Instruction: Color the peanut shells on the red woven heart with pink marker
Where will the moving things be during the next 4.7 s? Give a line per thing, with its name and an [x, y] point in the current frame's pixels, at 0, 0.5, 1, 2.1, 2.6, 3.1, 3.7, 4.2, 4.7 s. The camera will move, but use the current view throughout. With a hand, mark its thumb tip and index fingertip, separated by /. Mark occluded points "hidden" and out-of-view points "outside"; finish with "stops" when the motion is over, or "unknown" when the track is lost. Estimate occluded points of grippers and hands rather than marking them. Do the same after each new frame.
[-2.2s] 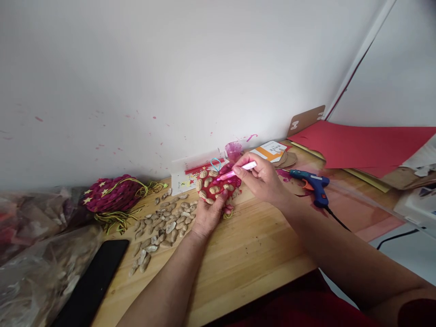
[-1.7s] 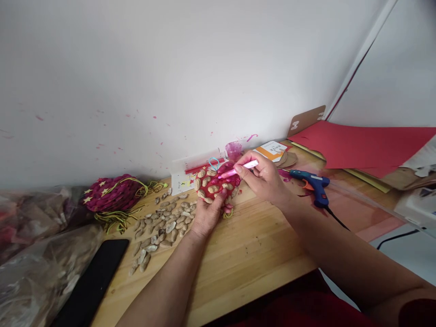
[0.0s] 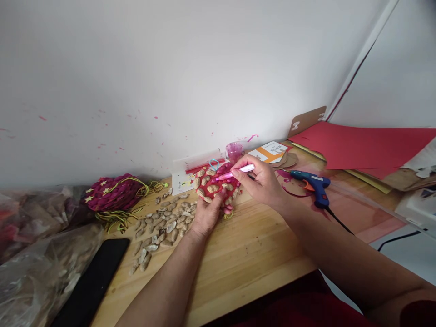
pink and white marker: [234, 173] [237, 171] [236, 171] [229, 179] [229, 179] [234, 175] [248, 136] [237, 145] [235, 145]
right hand: [232, 170]/[235, 172] [234, 169]/[236, 171] [233, 169]/[236, 171] [228, 179]/[228, 182] [227, 179]/[228, 181] [231, 174]/[233, 177] [245, 133]/[248, 135] [234, 148]/[237, 149] [232, 148]/[236, 149]

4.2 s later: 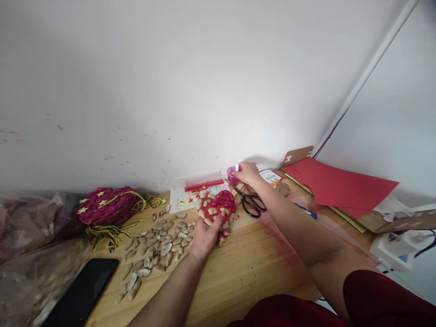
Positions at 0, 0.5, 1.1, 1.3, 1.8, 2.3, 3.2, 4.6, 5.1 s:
pink and white marker: [236, 169] [234, 169] [240, 164] [246, 162] [236, 189] [236, 189] [239, 188] stops
left hand: [226, 210]/[223, 216] [226, 209]/[222, 215] [218, 206]/[223, 217] [221, 207]/[222, 215] [226, 210]/[225, 214] stops
right hand: [233, 172]/[236, 172] [231, 171]/[235, 173] [236, 165]/[237, 167] [243, 158]/[245, 162] [235, 186]/[236, 188] [235, 186]/[235, 188] [237, 184]/[238, 186] stops

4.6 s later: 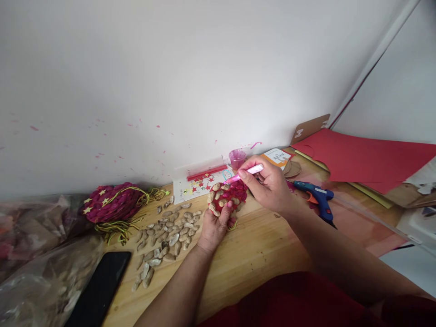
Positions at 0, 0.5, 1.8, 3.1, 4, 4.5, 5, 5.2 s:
pink and white marker: [243, 174] [244, 173] [253, 179] [251, 182] [247, 181] stops
right hand: [239, 172]/[241, 173] [240, 169]/[242, 171] [250, 177]/[251, 180] [248, 183]/[248, 185] [246, 179]/[245, 179] stops

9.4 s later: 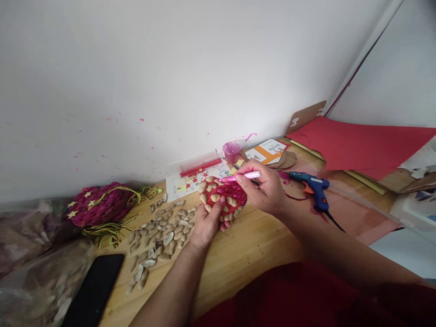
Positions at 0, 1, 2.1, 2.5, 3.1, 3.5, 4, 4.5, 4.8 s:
pink and white marker: [240, 177] [241, 179] [239, 175] [240, 177] [238, 181] [239, 181] [236, 182] [236, 183] [247, 166]
right hand: [238, 176]/[238, 178] [236, 177]/[238, 179] [235, 176]/[234, 174] [238, 177]/[237, 178] [236, 180]/[235, 182] [236, 181]/[234, 183] [234, 184]/[232, 184] [234, 184]/[233, 185] [245, 164]/[246, 164]

